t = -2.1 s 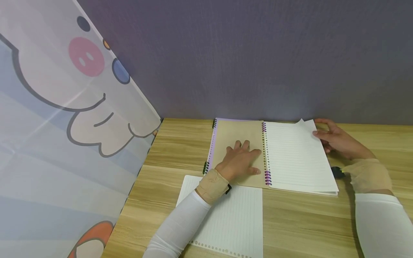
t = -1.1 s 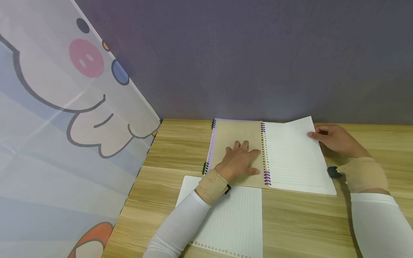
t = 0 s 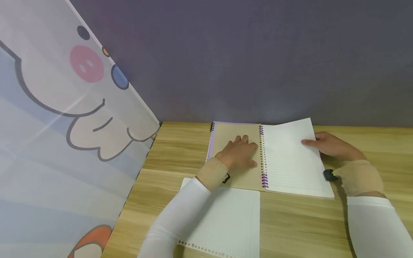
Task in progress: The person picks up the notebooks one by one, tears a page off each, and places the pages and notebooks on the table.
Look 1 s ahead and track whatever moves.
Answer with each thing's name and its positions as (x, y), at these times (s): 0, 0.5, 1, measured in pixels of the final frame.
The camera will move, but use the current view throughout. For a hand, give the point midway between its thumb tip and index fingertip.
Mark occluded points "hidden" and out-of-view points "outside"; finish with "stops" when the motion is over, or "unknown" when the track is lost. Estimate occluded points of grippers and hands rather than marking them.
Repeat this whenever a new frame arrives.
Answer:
left hand: (260, 158) (262, 139) (262, 135)

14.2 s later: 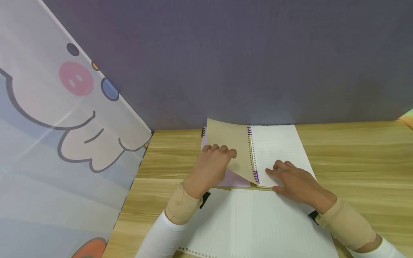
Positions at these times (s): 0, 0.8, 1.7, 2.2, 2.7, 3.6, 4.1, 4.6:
tan spiral notebook: (257, 156) (269, 155) (278, 154) (281, 152) (283, 153) (281, 156) stops
left hand: (226, 162) (244, 145) (264, 163) (266, 173) (260, 184) (260, 187) (260, 187) (257, 176)
right hand: (273, 184) (273, 174) (283, 162) (302, 142) (313, 138) (304, 157) stops

